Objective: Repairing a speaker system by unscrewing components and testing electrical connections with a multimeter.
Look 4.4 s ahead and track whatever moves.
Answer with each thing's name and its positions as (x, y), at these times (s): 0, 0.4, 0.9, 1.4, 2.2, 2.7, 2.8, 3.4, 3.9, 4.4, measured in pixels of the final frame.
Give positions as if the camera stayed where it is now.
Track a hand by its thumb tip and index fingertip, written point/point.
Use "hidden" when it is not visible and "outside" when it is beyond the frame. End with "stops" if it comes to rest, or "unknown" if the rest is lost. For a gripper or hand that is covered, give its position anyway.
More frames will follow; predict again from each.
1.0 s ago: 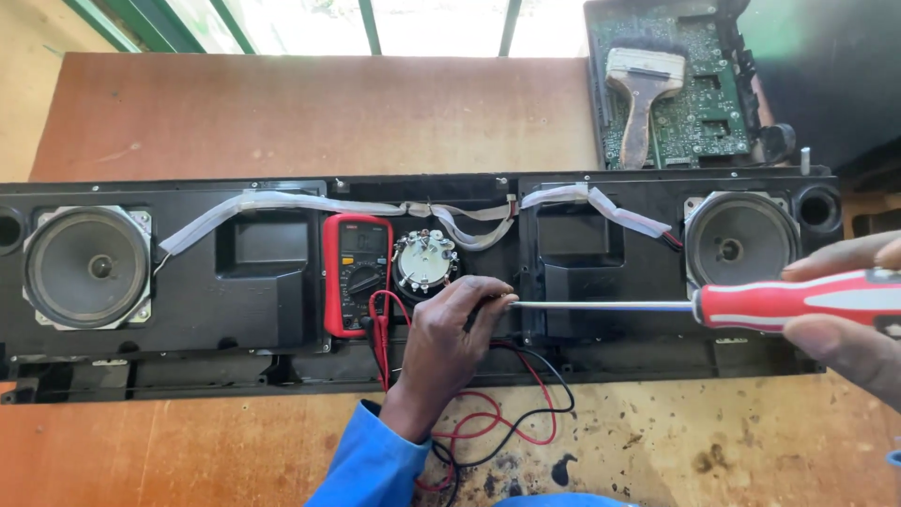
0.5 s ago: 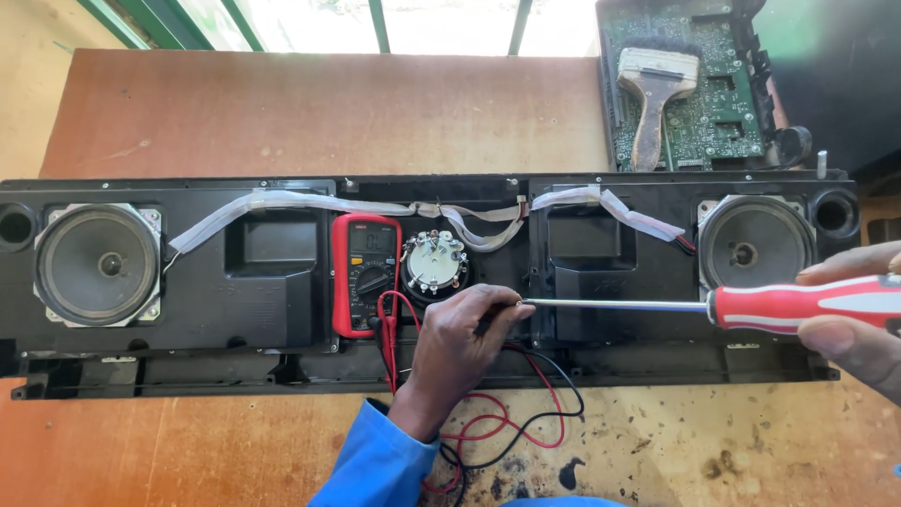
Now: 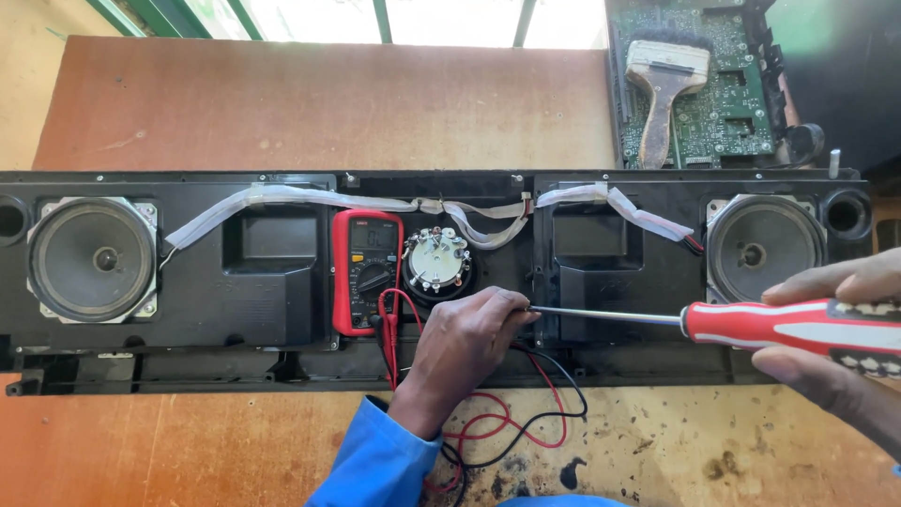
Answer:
red and white handled screwdriver: (732, 324) (720, 320) (726, 320) (732, 285) (704, 283) (699, 279) (698, 278) (672, 271) (667, 255) (693, 271)
left hand: (535, 314)/(521, 310) (529, 314)/(522, 307) (536, 322)/(528, 313) (531, 313)/(526, 282) (523, 310)/(523, 289) (524, 309)/(523, 294) (523, 308)/(522, 296) (526, 307)/(523, 297) (597, 291)/(584, 233) (684, 311)/(696, 227)
right hand: (775, 363)/(832, 289) (772, 370)/(808, 294) (783, 359)/(822, 288) (787, 327)/(849, 257) (748, 325)/(795, 250) (738, 317)/(783, 249) (737, 317)/(781, 246) (673, 301)/(713, 246) (649, 268)/(726, 195) (624, 279)/(695, 202)

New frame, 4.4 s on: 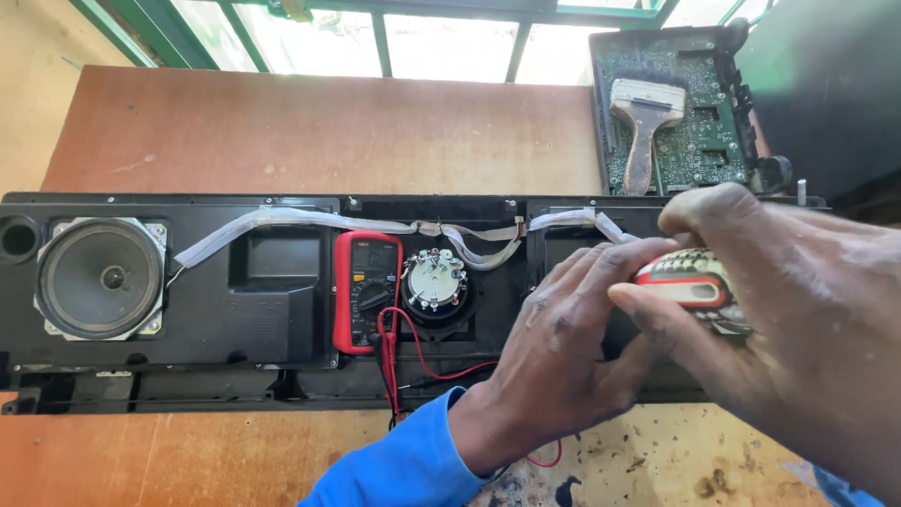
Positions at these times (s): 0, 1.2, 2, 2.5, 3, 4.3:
red and white handled screwdriver: (676, 286) (680, 258) (659, 241) (665, 247) (654, 229) (642, 235)
left hand: (669, 323)/(677, 246) (720, 285)/(680, 246) (711, 276)/(689, 210) (688, 263)/(682, 202) (701, 256)/(701, 186) (696, 272)/(711, 197)
right hand: (615, 293)/(675, 225) (602, 265)/(701, 260) (644, 213)/(744, 212) (672, 220)/(707, 231) (641, 180)/(753, 213) (639, 229)/(674, 200)

